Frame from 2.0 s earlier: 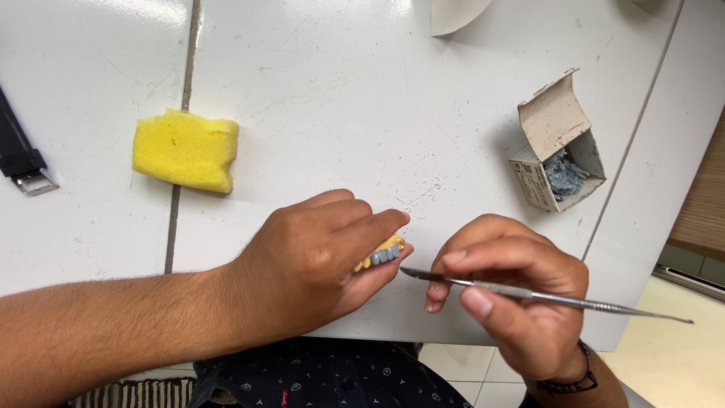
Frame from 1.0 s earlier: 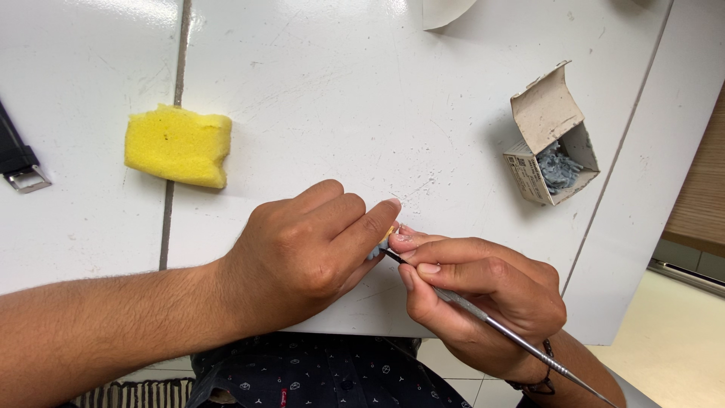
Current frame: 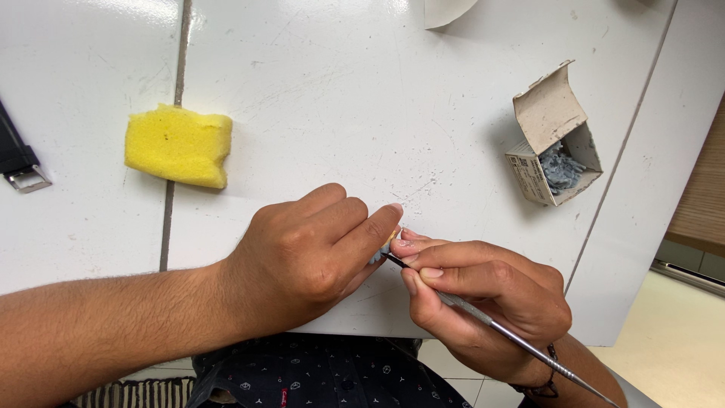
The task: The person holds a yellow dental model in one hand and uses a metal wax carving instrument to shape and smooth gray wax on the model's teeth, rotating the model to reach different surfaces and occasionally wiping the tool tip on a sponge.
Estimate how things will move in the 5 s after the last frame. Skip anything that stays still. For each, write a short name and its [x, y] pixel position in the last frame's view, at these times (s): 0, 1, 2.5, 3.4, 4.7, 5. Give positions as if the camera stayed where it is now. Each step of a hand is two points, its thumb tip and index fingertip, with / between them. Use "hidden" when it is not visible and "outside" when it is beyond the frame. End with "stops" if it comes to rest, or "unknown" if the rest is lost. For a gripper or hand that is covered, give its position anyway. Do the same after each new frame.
yellow dental model with gray wax: [385, 244] [382, 246] [370, 249] [376, 252] stops
metal wax carving tool: [501, 330] [506, 332] [585, 277] [513, 332] [505, 324] [507, 325]
left hand: [382, 251]/[394, 209] [381, 259]/[391, 216] [394, 284]/[399, 267] [382, 265]/[391, 228] [380, 266]/[363, 250] [379, 266]/[363, 251]
right hand: [406, 275]/[431, 272] [414, 277]/[435, 278] [623, 227]/[479, 235] [418, 280]/[439, 273] [402, 274]/[425, 279] [404, 275]/[424, 279]

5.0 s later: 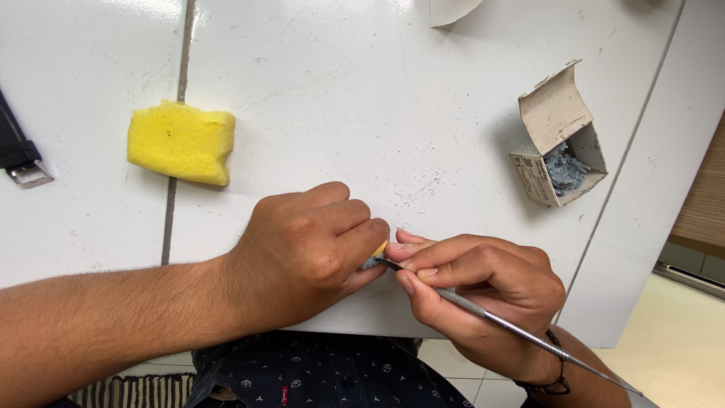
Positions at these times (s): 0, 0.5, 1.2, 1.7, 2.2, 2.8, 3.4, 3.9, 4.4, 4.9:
yellow dental model with gray wax: [376, 253] [377, 252] [376, 254] [377, 252] [376, 255] [376, 257] [365, 246] [363, 238] [361, 231] [417, 366]
metal wax carving tool: [509, 326] [509, 327] [507, 327] [507, 330] [505, 329] [525, 332] [599, 265] [549, 259] [547, 271] [575, 389]
left hand: [381, 266]/[365, 250] [381, 266]/[365, 250] [382, 266]/[366, 250] [382, 264]/[366, 251] [383, 270]/[369, 251] [388, 269]/[377, 250] [390, 287]/[380, 275] [394, 276]/[379, 259] [401, 269]/[396, 249] outside/[454, 368]
right hand: [405, 274]/[426, 279] [406, 276]/[423, 280] [406, 278]/[426, 282] [406, 276]/[426, 280] [407, 277]/[427, 281] [424, 284]/[446, 289] [529, 213]/[473, 185] [479, 210]/[467, 213] [466, 223]/[462, 198] [481, 366]/[488, 323]

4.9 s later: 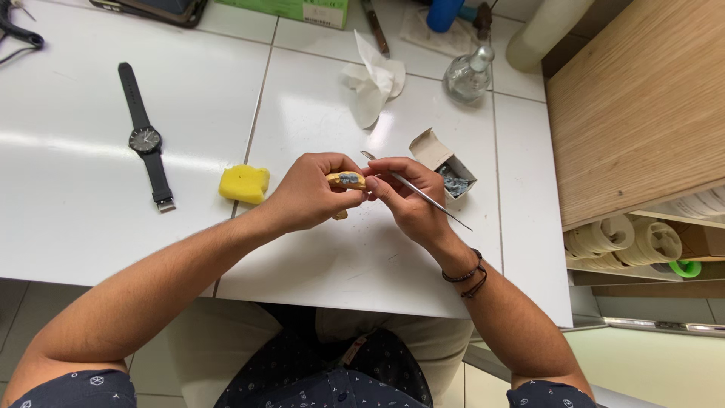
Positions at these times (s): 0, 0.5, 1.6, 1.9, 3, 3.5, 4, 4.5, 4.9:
yellow dental model with gray wax: [346, 181] [353, 153] [348, 158] [347, 162] stops
metal wax carving tool: [417, 190] [429, 176] [415, 177] [414, 178] [421, 170] [418, 186] stops
left hand: [367, 195]/[363, 187] [374, 175]/[367, 155] [360, 169]/[364, 146] [360, 172]/[364, 150] [349, 194]/[357, 164] [355, 194]/[360, 164] stops
right hand: [372, 181]/[371, 165] [378, 162]/[383, 145] [371, 172]/[382, 149] [369, 177]/[382, 152] [379, 170]/[382, 161] [376, 172]/[383, 168] stops

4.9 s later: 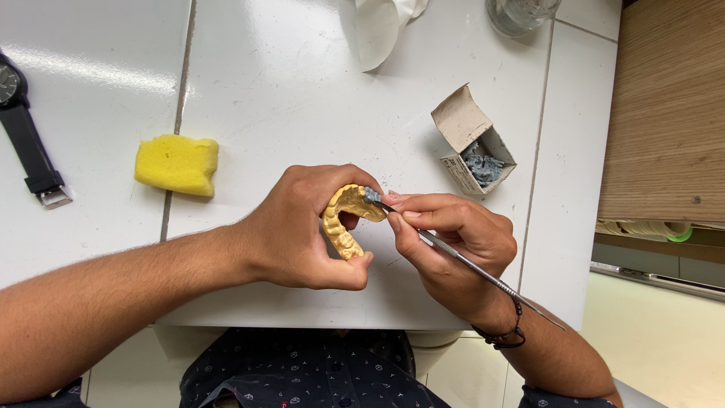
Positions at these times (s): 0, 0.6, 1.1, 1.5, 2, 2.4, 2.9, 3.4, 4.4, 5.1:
left hand: [362, 263]/[376, 205] [363, 265]/[376, 205] [363, 266]/[376, 206] [364, 266]/[375, 206] [363, 265]/[377, 207] [364, 267]/[378, 208] [362, 269]/[376, 209] [361, 267]/[372, 213] [361, 273]/[373, 216] [360, 278]/[374, 220]
right hand: [394, 219]/[411, 220] [393, 223]/[410, 224] [394, 221]/[412, 225] [396, 222]/[411, 226] [393, 222]/[410, 226] [395, 224]/[412, 227] [400, 225]/[417, 226] [395, 226]/[414, 229] [396, 230]/[415, 231] [405, 232]/[424, 233]

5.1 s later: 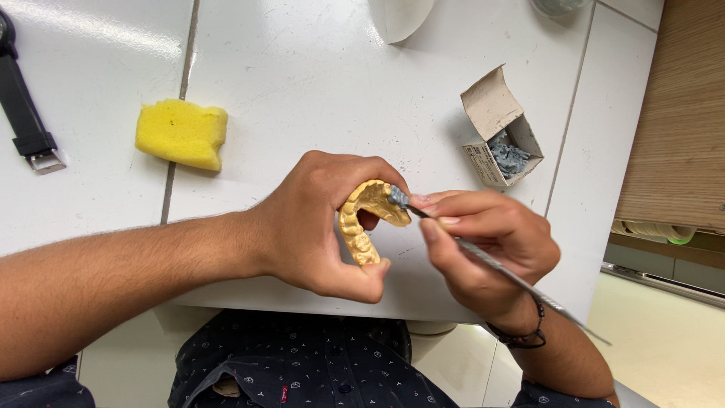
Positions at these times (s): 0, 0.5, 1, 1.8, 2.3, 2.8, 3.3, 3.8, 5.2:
yellow dental model with gray wax: [365, 205] [357, 215] [359, 188] [362, 200] [363, 202] [363, 203] [364, 202] [373, 192] [354, 194]
metal wax carving tool: [505, 272] [577, 257] [512, 230] [501, 259] [509, 257] [500, 260] [519, 254] [542, 266] [484, 283]
left hand: [377, 266]/[396, 205] [362, 284]/[388, 224] [375, 251]/[385, 198] [381, 257]/[383, 203] [384, 262]/[386, 205] [388, 262]/[390, 200] [383, 261]/[401, 198] [386, 231]/[419, 177] [335, 121]/[373, 208]
right hand: [428, 220]/[450, 222] [518, 199]/[466, 181] [438, 190]/[440, 172] [410, 209]/[430, 212] [420, 211]/[440, 212] [415, 212]/[435, 212] [429, 213]/[450, 213] [482, 203]/[481, 203] [400, 237]/[417, 229]

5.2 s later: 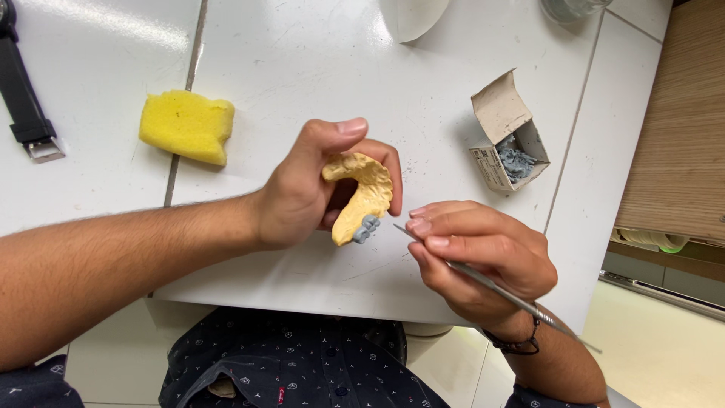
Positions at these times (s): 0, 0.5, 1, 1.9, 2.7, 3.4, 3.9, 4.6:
yellow dental model with gray wax: [367, 195] [357, 198] [366, 197] [357, 196] [355, 198] [353, 199] [354, 199] [351, 214]
metal wax carving tool: [497, 289] [486, 310] [464, 298] [453, 290] [448, 295] [449, 293] [456, 292] [540, 231]
left hand: [353, 120]/[384, 209] [358, 116]/[367, 231] [363, 155]/[387, 192] [349, 167]/[370, 187] [344, 174]/[368, 189] [345, 177]/[367, 188] [343, 158]/[372, 189] [363, 143]/[374, 232]
right hand: [411, 239]/[431, 232] [402, 261]/[429, 254] [382, 243]/[404, 244] [372, 237]/[394, 239] [371, 245]/[391, 245] [371, 245]/[390, 245] [381, 247]/[403, 246] [483, 175]/[503, 183]

